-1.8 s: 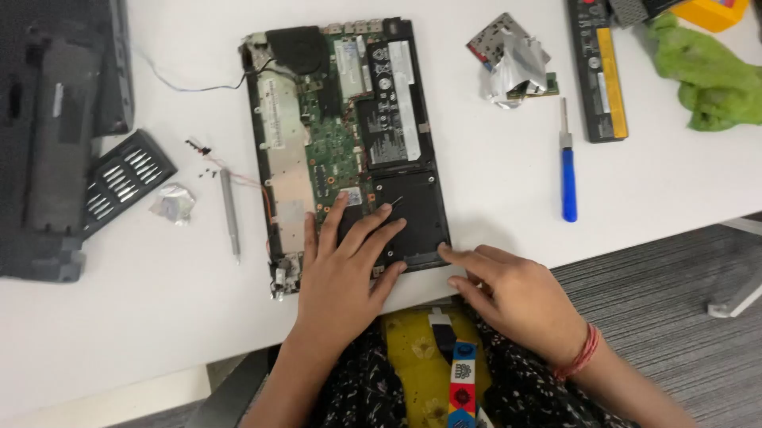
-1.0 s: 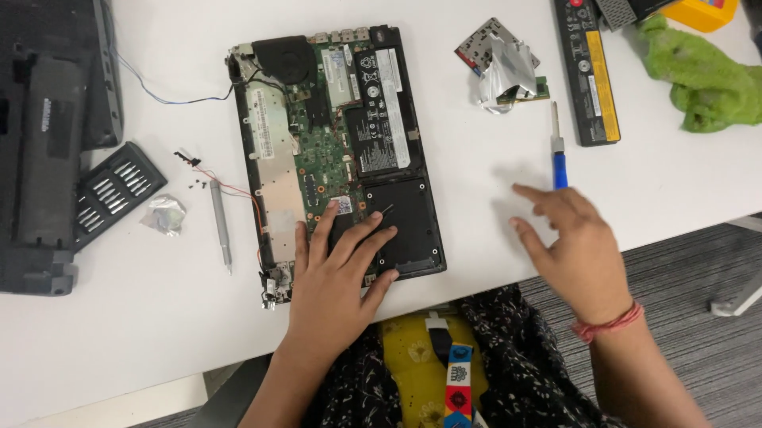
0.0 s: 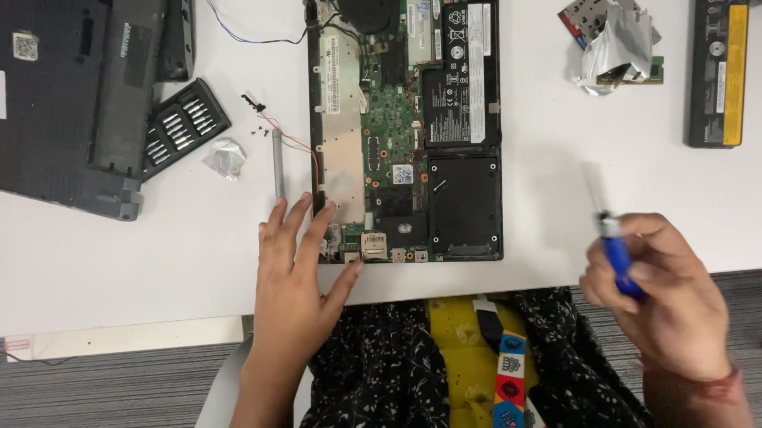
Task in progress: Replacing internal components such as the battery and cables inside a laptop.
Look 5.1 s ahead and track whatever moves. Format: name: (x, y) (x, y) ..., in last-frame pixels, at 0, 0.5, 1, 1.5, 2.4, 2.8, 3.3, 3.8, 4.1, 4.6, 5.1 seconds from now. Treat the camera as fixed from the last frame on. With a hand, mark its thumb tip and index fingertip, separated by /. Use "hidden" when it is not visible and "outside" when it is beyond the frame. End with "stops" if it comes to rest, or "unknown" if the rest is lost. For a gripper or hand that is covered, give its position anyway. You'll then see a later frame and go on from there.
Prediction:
open laptop chassis: (405, 119) (408, 131) (422, 129) (495, 133) (478, 133) (476, 137) (456, 153) (449, 160) (457, 169) (416, 177) (418, 178)
blue-handled screwdriver: (611, 234) (528, 205) (537, 222) (532, 262) (644, 197) (645, 215) (650, 230) (651, 225) (661, 222) (607, 242) (546, 282)
left hand: (361, 262)/(331, 207) (383, 270)/(315, 205) (397, 270)/(337, 194) (390, 237)/(388, 138) (473, 274)/(440, 201) (431, 269)/(412, 174) (370, 285)/(382, 185) (351, 287)/(385, 201) (363, 295)/(395, 213) (408, 287)/(415, 240) (405, 281)/(410, 235)
right hand: (626, 262)/(610, 242) (524, 233)/(514, 219) (537, 251)/(519, 235) (527, 291)/(504, 277) (622, 225)/(613, 209) (620, 240)/(615, 232) (624, 249)/(619, 247) (630, 245)/(626, 241) (666, 246)/(653, 224) (634, 268)/(636, 287) (577, 315)/(593, 303)

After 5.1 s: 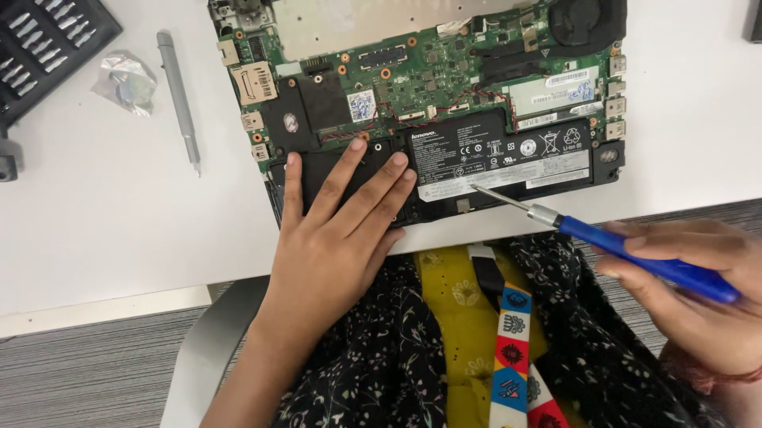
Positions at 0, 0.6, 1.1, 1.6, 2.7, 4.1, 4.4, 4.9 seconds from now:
blue-handled screwdriver: (589, 233) (599, 232) (598, 194) (628, 127) outside outside outside (472, 54)
left hand: (403, 234)/(411, 176) (400, 226)/(420, 191) (380, 237)/(388, 188) (331, 252)/(257, 175) (333, 243)/(256, 171) (271, 193)/(191, 127) (171, 115)/(155, 57) (146, 49)/(142, 22)
right hand: (609, 270)/(629, 256) (627, 265)/(651, 235) (637, 231)/(646, 228) (693, 162)/(677, 155) outside outside (347, 27)/(360, 9) (443, 110)/(445, 95)

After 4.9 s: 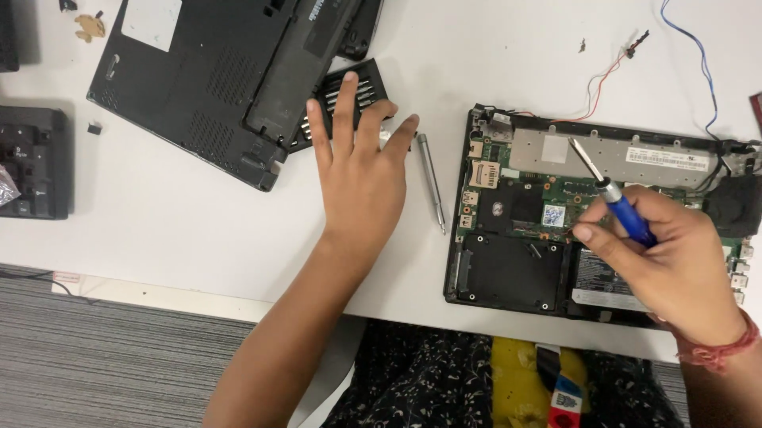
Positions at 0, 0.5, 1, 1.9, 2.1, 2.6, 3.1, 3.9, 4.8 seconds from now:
blue-handled screwdriver: (618, 204) (658, 236) (723, 271) (580, 388) (580, 383) (575, 377) (566, 386) stops
left hand: (402, 137)/(408, 123) (414, 136)/(409, 136) (452, 220)/(449, 222) (544, 353)/(544, 358) (548, 357)/(545, 359) (547, 361)/(544, 358) (547, 364)/(550, 362) (543, 358)/(544, 354) (537, 349)/(537, 346)
right hand: (583, 232)/(587, 223) (619, 260)/(625, 255) (703, 287)/(687, 299) (560, 362)/(571, 356) (556, 365)/(567, 354) (562, 375)/(562, 357) (558, 376)/(565, 354) (542, 368)/(565, 348) (552, 364)/(553, 342)

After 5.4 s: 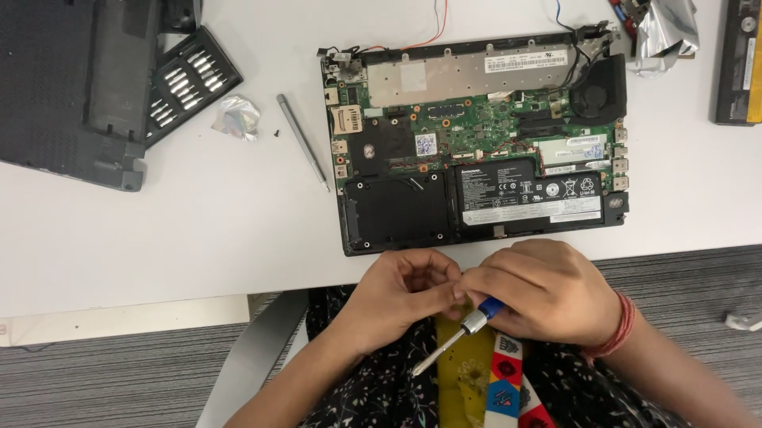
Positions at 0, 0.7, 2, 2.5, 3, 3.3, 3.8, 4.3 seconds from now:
blue-handled screwdriver: (479, 317) (478, 337) (433, 176) (525, 141) (545, 195) (529, 216) (515, 220) (527, 218)
left hand: (460, 290)/(462, 288) (462, 314)/(468, 313) (328, 218)/(322, 217) (331, 219)/(325, 219) (317, 215)/(322, 227) (320, 215)/(325, 228) stops
right hand: (467, 303)/(468, 280) (475, 325)/(463, 293) (454, 186)/(460, 176) (513, 159)/(521, 150) (568, 218)/(562, 192) (549, 236)/(542, 208) (531, 234)/(528, 212) (545, 234)/(541, 210)

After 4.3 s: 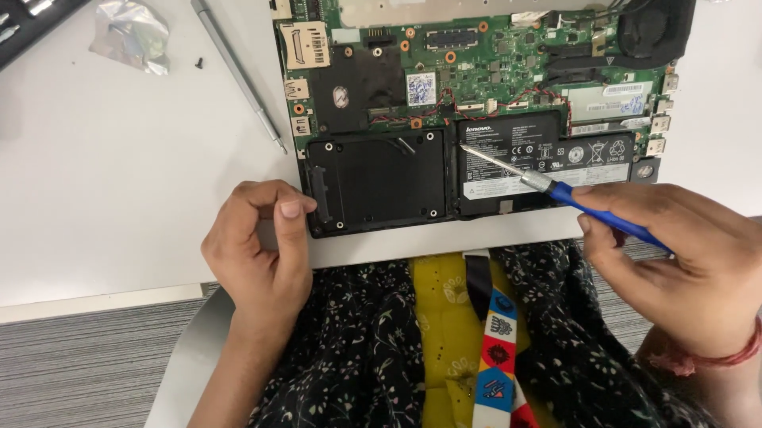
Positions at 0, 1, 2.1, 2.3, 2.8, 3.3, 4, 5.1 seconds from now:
blue-handled screwdriver: (564, 194) (607, 257) (616, 268) (609, 269) (610, 275) (622, 256) (610, 269) (610, 276)
tiny black screw: hidden (464, 225) (471, 245) (467, 246) (470, 254) (476, 238) (467, 244) (462, 252)
left hand: (289, 190)/(293, 202) (400, 228)/(434, 222) (446, 269)/(455, 241) (445, 267)/(449, 242) (450, 275)/(448, 256) (445, 271)/(455, 229) (443, 267)/(446, 249) (444, 277)/(443, 237)
right hand: (586, 215)/(587, 186) (632, 284)/(624, 261) (641, 293)/(627, 272) (633, 298)/(626, 273) (630, 299)/(623, 275) (643, 264)/(638, 259) (634, 297)/(623, 273) (633, 303)/(618, 278)

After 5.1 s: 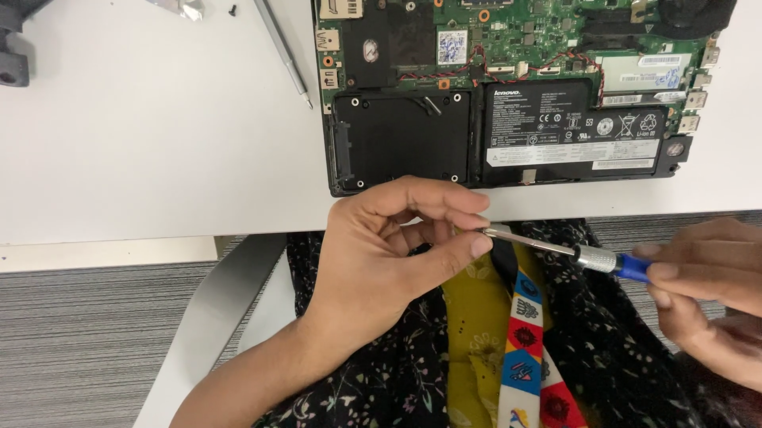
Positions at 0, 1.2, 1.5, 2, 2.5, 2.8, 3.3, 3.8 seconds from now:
blue-handled screwdriver: (626, 266) (582, 261) (612, 243) (633, 182) (636, 230) (631, 228) (625, 225) (626, 225)
tiny black screw: (485, 231) (481, 220) (513, 190) (512, 122) (497, 190) (499, 181) stops
left hand: (476, 246)/(479, 205) (482, 250)/(485, 206) (447, 219)/(465, 194) (346, 192)/(323, 213) (314, 196)/(309, 201) (229, 165)/(229, 175) (233, 164)/(243, 180) (236, 165)/(249, 181)
right hand: (646, 294)/(635, 267) (617, 278)/(594, 255) (648, 277)/(626, 232) (669, 223)/(673, 194) (709, 267)/(690, 249) (691, 260)/(671, 238) (682, 259)/(676, 226) (664, 262)/(650, 260)

